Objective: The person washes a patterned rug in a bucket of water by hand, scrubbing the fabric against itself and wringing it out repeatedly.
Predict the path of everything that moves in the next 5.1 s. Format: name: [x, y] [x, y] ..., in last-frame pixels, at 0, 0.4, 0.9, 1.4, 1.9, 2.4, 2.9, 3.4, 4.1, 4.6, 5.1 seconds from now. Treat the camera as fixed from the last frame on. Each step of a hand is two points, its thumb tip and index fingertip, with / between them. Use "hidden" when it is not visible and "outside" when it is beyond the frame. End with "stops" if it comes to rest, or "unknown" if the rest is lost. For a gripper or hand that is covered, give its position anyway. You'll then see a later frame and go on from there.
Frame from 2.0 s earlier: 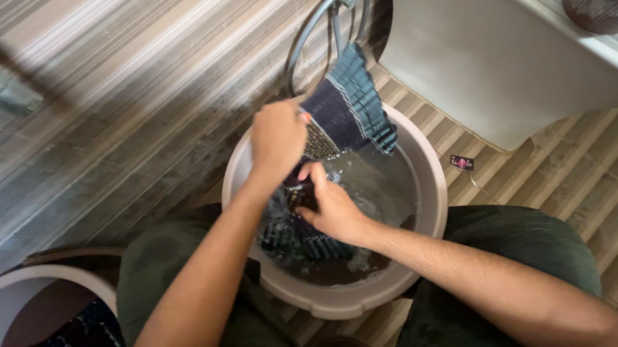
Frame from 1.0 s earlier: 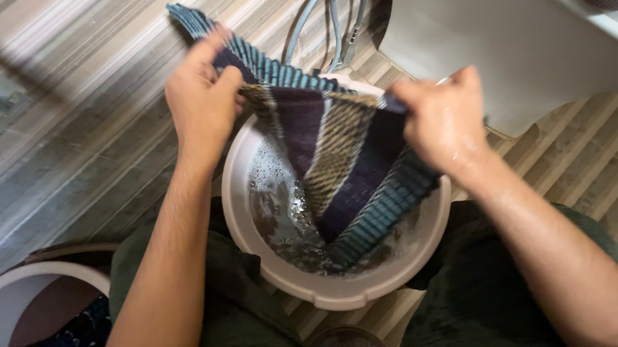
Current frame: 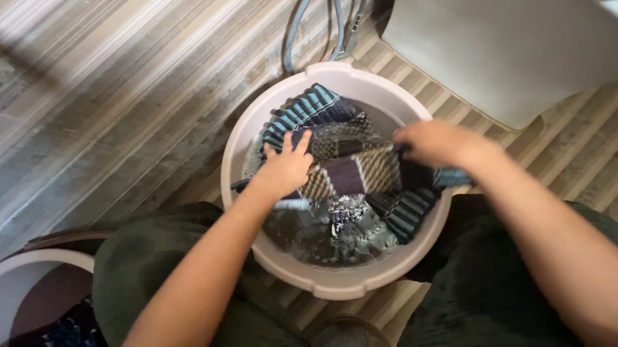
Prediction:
striped purple, teal and yellow woven rug: [343, 173] [343, 175] [331, 156] [337, 163] [343, 170] [337, 200] [372, 145] [331, 154] hidden hidden [338, 162]
left hand: [304, 175]/[303, 164] [303, 187]/[332, 166] [314, 172]/[312, 152] [319, 177]/[318, 167] [317, 202]/[312, 196] [298, 193]/[301, 194] [311, 111]/[307, 106] [302, 179]/[302, 127] [308, 170]/[307, 154] [304, 172]/[305, 169] [306, 169]/[308, 159]
right hand: [408, 155]/[396, 150] [388, 210]/[373, 177] [369, 190]/[361, 169] [369, 189]/[370, 181] [366, 200]/[367, 200] [378, 200]/[373, 187] [470, 110]/[461, 97] [379, 176]/[362, 146] [363, 183]/[365, 178] [368, 180]/[369, 178] [381, 167]/[366, 148]

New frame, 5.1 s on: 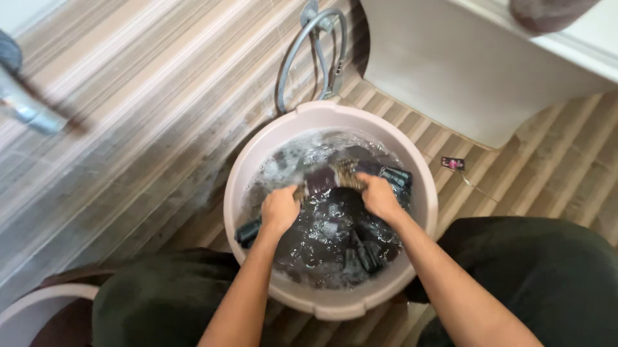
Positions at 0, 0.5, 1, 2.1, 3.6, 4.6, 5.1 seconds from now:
striped purple, teal and yellow woven rug: [328, 188] [357, 148] [341, 171] hidden [321, 190] [327, 205] [329, 211]
left hand: [299, 197]/[301, 187] [303, 148]/[299, 121] [305, 142]/[300, 123] [314, 193]/[312, 188] [298, 218]/[312, 178] [305, 221]/[310, 213] [293, 212]/[299, 209]
right hand: [369, 190]/[354, 173] [407, 126]/[394, 106] [358, 159]/[392, 115] [339, 228]/[346, 207] [374, 177]/[340, 158] [347, 198]/[336, 189] [364, 197]/[359, 195]

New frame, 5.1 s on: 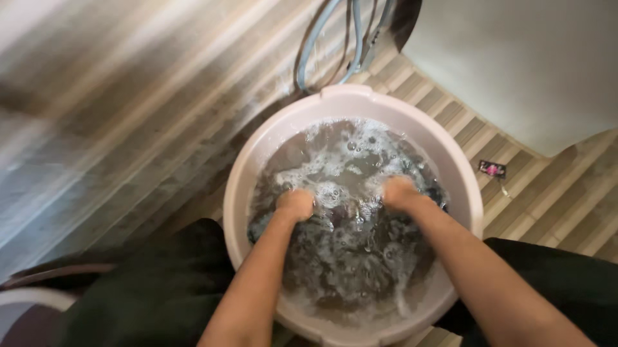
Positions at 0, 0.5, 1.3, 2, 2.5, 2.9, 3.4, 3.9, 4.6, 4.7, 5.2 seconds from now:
striped purple, teal and yellow woven rug: [346, 207] [356, 177] [389, 170] [354, 202] [352, 207] [351, 212] [359, 202] [432, 186] [349, 201] [351, 209] [353, 205]
left hand: [305, 205]/[311, 203] [301, 179]/[308, 168] [341, 152]/[326, 126] [315, 221]/[326, 186] [329, 203]/[324, 191] [318, 232]/[323, 211] [332, 226]/[340, 209] [364, 209]/[377, 141] [316, 236]/[335, 194] [317, 231]/[332, 194] [312, 215]/[320, 194]
right hand: [387, 196]/[380, 192] [416, 179]/[402, 163] [431, 146]/[452, 94] [388, 214]/[384, 203] [365, 209]/[368, 201] [378, 231]/[375, 209] [383, 222]/[392, 213] [498, 172]/[499, 154] [391, 235]/[381, 202] [383, 230]/[378, 201] [361, 211]/[364, 205]

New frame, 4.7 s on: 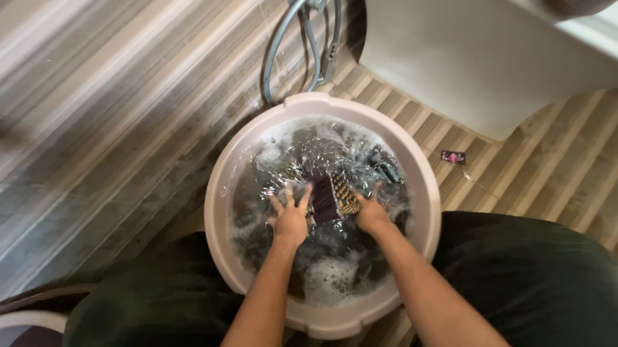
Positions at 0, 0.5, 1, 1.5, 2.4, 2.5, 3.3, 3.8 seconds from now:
striped purple, teal and yellow woven rug: [328, 198] [329, 193] [330, 187] [331, 181] [333, 144] [333, 145] [322, 148] [337, 173]
left hand: [298, 219]/[309, 184] [295, 209]/[301, 189] [297, 216]/[304, 199] [283, 198]/[296, 191] [314, 162]/[309, 160] [314, 162]/[307, 160] [298, 140]/[298, 148] [341, 175]/[344, 165]
right hand: [360, 215]/[354, 189] [341, 202]/[345, 196] [347, 213]/[347, 209] [365, 191]/[367, 179] [367, 135]/[364, 91] [364, 134]/[360, 91] [339, 128]/[343, 109] [326, 152]/[342, 146]

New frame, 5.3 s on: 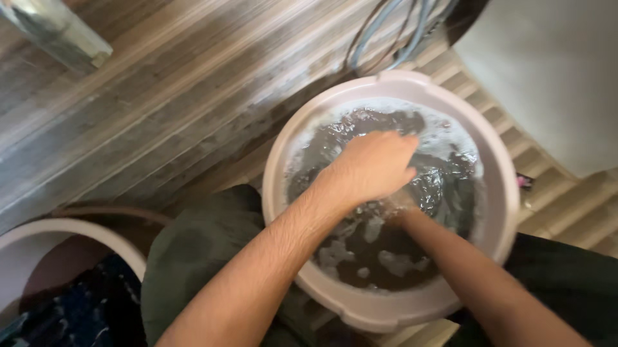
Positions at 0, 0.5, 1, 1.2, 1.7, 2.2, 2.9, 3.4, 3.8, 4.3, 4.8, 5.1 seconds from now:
striped purple, teal and yellow woven rug: [415, 188] [401, 209] [412, 182] [412, 175] [466, 130] [453, 134] [394, 158] [384, 172] [393, 185] [384, 203] [375, 223] [369, 236]
left hand: [415, 170]/[406, 150] [380, 254]/[385, 208] [426, 199]/[379, 143] [388, 157]/[375, 116] [363, 137]/[368, 123] [347, 117]/[350, 108] [325, 147]/[328, 146] [337, 196]/[340, 157] [331, 191]/[336, 166] [335, 200]/[337, 185] [341, 217]/[339, 207] [337, 243]/[334, 234]
right hand: [374, 203]/[373, 200] [438, 229]/[418, 230] [446, 192]/[419, 169] [458, 182]/[430, 160] [566, 123]/[548, 96] [550, 130]/[522, 117] [424, 187]/[420, 167] [410, 200]/[405, 184] [404, 197]/[403, 192] [399, 195]/[401, 192] [400, 226]/[402, 223] [403, 264]/[407, 257]

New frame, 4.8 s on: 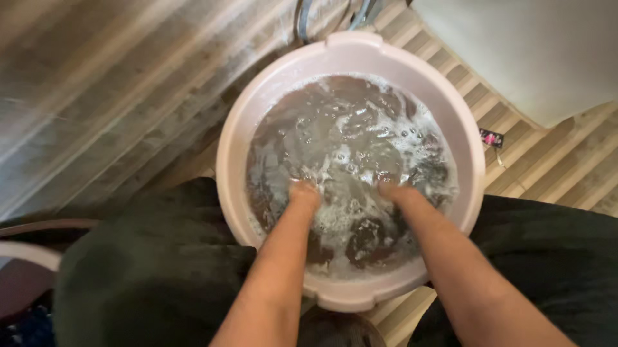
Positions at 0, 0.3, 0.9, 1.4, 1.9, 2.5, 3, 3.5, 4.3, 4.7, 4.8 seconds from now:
striped purple, teal and yellow woven rug: [350, 195] [345, 208] [358, 208] [360, 174] [347, 190] [368, 225] [365, 225] [373, 207] [367, 151] [373, 150] [372, 159]
left hand: [316, 193]/[314, 183] [312, 218]/[310, 210] [299, 191]/[299, 189] [307, 130]/[319, 116] [311, 208]/[321, 159] [312, 188]/[320, 178] [311, 191]/[315, 184] [307, 184]/[305, 178] [325, 159]/[332, 108] [313, 162]/[321, 125] [316, 159]/[313, 148]
right hand: [376, 195]/[379, 192] [380, 232]/[384, 225] [393, 221]/[398, 208] [414, 160]/[407, 125] [376, 226]/[360, 164] [356, 196]/[358, 171] [361, 187]/[365, 174] [366, 176]/[368, 166] [388, 157]/[363, 135] [369, 155]/[352, 136] [364, 157]/[350, 140]

